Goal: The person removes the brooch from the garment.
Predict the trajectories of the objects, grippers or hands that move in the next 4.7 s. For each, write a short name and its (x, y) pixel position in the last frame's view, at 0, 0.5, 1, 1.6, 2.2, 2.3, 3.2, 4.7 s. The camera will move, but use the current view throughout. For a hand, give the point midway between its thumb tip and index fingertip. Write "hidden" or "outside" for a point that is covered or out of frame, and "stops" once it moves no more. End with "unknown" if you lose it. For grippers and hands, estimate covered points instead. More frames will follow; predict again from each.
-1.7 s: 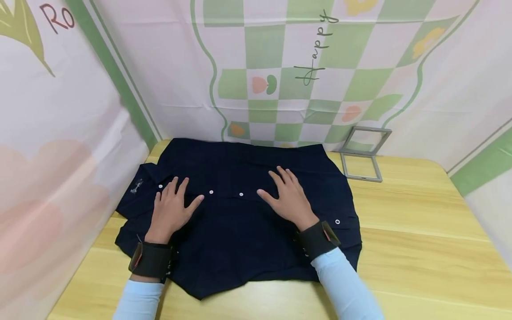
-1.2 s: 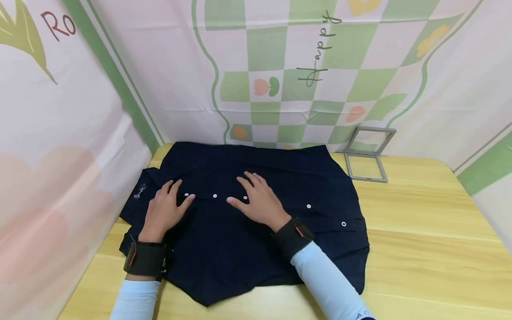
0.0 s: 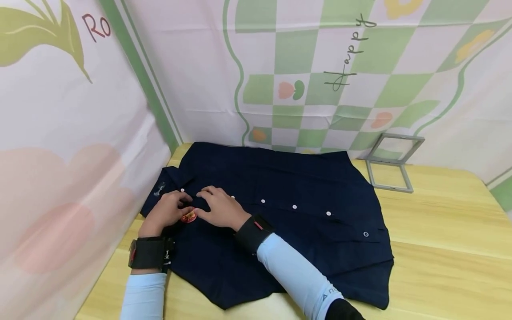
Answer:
left hand: (199, 206) (198, 212) (196, 219) (197, 216) (194, 218) (192, 217) (191, 214) (189, 209)
right hand: (203, 204) (196, 210) (197, 213) (196, 216) (196, 220) (196, 219) (196, 214) (195, 212)

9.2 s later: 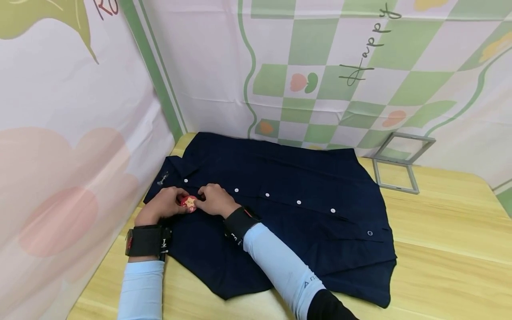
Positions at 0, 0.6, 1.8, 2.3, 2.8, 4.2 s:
round red brooch with yellow star: (189, 204) (188, 204) (191, 204) (192, 206) (193, 207) (202, 210)
right hand: (204, 199) (200, 204) (200, 203) (201, 204) (203, 206) (212, 208)

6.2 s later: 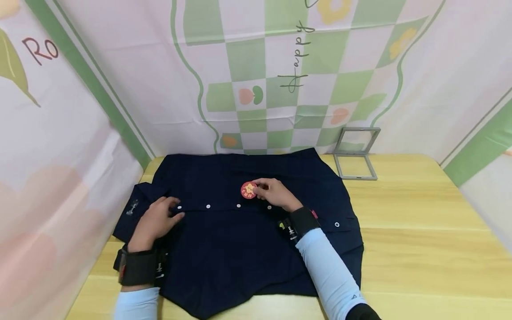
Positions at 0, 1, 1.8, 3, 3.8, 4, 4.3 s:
left hand: (188, 210) (257, 189) (261, 191) (257, 185) stops
right hand: (260, 187) (266, 185) (266, 185) (265, 182) (268, 181) stops

